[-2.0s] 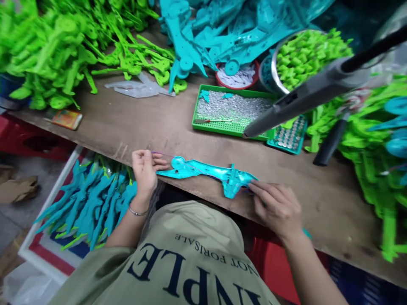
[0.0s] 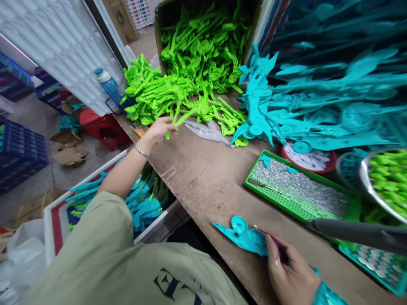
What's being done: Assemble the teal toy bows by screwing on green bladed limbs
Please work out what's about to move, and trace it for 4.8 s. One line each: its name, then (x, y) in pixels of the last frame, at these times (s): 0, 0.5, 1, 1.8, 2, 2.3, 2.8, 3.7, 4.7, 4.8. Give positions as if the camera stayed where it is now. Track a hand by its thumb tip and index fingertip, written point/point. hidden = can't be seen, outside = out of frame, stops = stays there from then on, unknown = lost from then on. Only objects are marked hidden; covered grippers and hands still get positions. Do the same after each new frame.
teal toy bow body: (324, 295) (321, 289) (326, 297) (337, 296) (339, 295) (340, 295) (340, 293) (337, 291) (311, 278) (311, 278)
green plastic limb: (177, 103) (173, 140) (210, 183) (228, 210) (228, 211) (228, 210) (235, 207) (225, 197) (226, 203) (226, 203)
green plastic limb: (189, 114) (188, 137) (187, 133) stops
left hand: (178, 127)/(177, 123) (173, 151)/(169, 149) (191, 193)/(207, 187) (212, 194)/(226, 205) (212, 192)/(219, 202) (216, 192)/(215, 200) (232, 200)/(243, 201) (249, 234)/(243, 229) (229, 218)/(232, 220) (226, 216)/(231, 218)
right hand: (267, 239)/(267, 235) (267, 240)/(267, 236) (265, 237)/(262, 234) (272, 240)/(267, 238) (271, 239)/(266, 238) (271, 239)/(266, 238) (271, 238)/(266, 237) (257, 234)/(250, 230) (243, 216)/(240, 217) (244, 215)/(242, 219)

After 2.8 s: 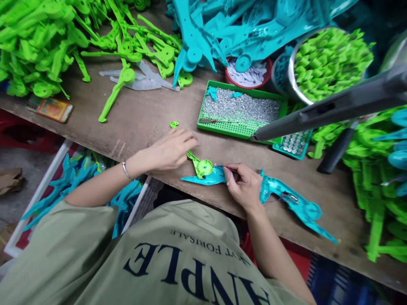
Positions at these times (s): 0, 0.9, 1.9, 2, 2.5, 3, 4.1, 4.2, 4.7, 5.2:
teal toy bow body: (266, 186) (259, 193) (241, 192) stops
green plastic limb: (192, 157) (179, 152) (183, 157) (183, 157) (181, 158) (182, 158) (182, 160) (182, 160) (181, 161) (183, 159)
left hand: (187, 152)/(198, 148) (205, 174)/(203, 172) (188, 169)/(193, 169) (186, 168)/(191, 167) (188, 170)/(192, 171) (176, 167)/(176, 154) (192, 169)/(184, 163) (192, 169)/(184, 163) (189, 170)/(182, 160) (189, 169)/(185, 159)
right hand: (225, 168)/(222, 169) (210, 171)/(206, 171) (197, 162)/(196, 164) (197, 161)/(198, 165) (186, 167)/(190, 170) (192, 161)/(195, 165) (190, 167)/(193, 167) (191, 167)/(194, 167) (193, 170)/(193, 171) (186, 189)/(181, 182)

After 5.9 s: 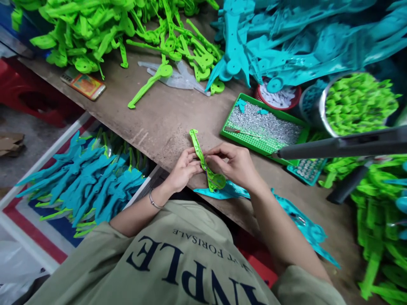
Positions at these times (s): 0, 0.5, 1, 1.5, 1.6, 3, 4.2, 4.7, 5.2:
left hand: (203, 168)/(198, 151) (206, 162)/(198, 152) (205, 162)/(196, 154) (203, 162)/(196, 154) (203, 162)/(196, 154) (201, 163)/(196, 154) (202, 162)/(196, 155) (200, 162)/(196, 154) (201, 158)/(197, 149)
right hand: (210, 156)/(205, 158) (205, 155)/(201, 157) (208, 151)/(202, 153) (200, 151)/(195, 152) (200, 151)/(196, 151) (199, 151)/(196, 149) stops

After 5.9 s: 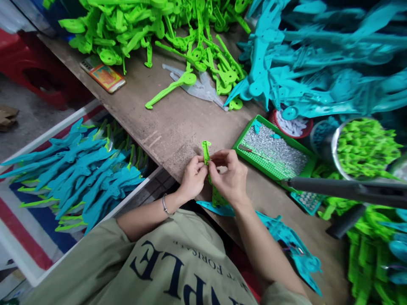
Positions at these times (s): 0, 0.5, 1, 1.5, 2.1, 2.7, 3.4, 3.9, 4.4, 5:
left hand: (210, 164)/(208, 163) (211, 166)/(209, 160) (208, 167)/(210, 163) (209, 164)/(210, 163) (213, 166)/(209, 161) (223, 181)/(209, 163) (221, 184)/(204, 146) (223, 184)/(202, 146) (224, 195)/(231, 181) (228, 212)/(237, 199)
right hand: (212, 163)/(214, 159) (213, 162)/(215, 158) (213, 164)/(214, 161) (211, 170)/(204, 167) (244, 179)/(237, 174) (224, 200)/(218, 193) (229, 194)/(225, 197) (229, 206)/(223, 200) (234, 200)/(228, 200) (241, 199)/(236, 200)

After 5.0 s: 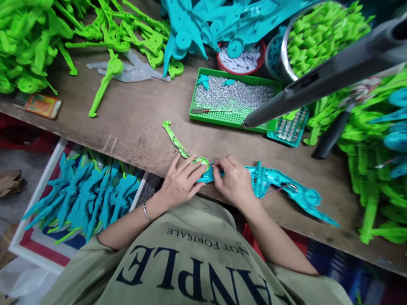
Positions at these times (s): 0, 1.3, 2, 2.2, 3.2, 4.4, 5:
teal toy bow body: (259, 180) (264, 176) (271, 175) (267, 173) (259, 172) (253, 169) (255, 167)
translucent plastic blade: (132, 75) (132, 75) (132, 75) (132, 75) (134, 78) (169, 148) (171, 148)
left hand: (204, 183)/(209, 168) (201, 182)/(216, 167) (201, 180)/(215, 167) (199, 178)/(214, 163) (130, 87)/(137, 75) (174, 153)/(153, 126) (177, 156)/(162, 128)
right hand: (215, 165)/(213, 168) (230, 168)/(217, 167) (243, 169)/(235, 170) (240, 166)/(230, 167) (235, 167)/(228, 167) stops

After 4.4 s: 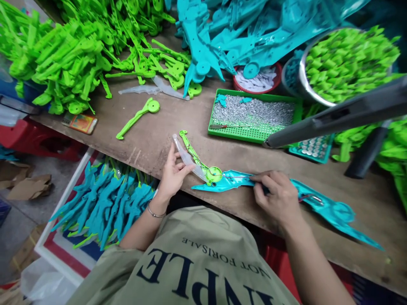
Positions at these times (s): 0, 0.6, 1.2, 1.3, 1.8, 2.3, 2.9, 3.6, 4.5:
green plastic limb: hidden hidden hidden hidden hidden hidden hidden (163, 84) (211, 129)
left hand: (194, 166)/(173, 140) (197, 168)/(182, 141) (196, 170)/(184, 143) (195, 170)/(184, 143) (194, 170)/(187, 151) (167, 107)/(178, 97) (176, 88)/(175, 80) (174, 96)/(179, 96) (170, 138)/(169, 122)
right hand: (257, 181)/(249, 182) (257, 182)/(252, 182) (203, 163)/(189, 157) (204, 164)/(190, 158) (200, 165)/(188, 159) (203, 160)/(195, 152) (202, 164)/(193, 163) (209, 164)/(201, 164) (214, 152)/(210, 146)

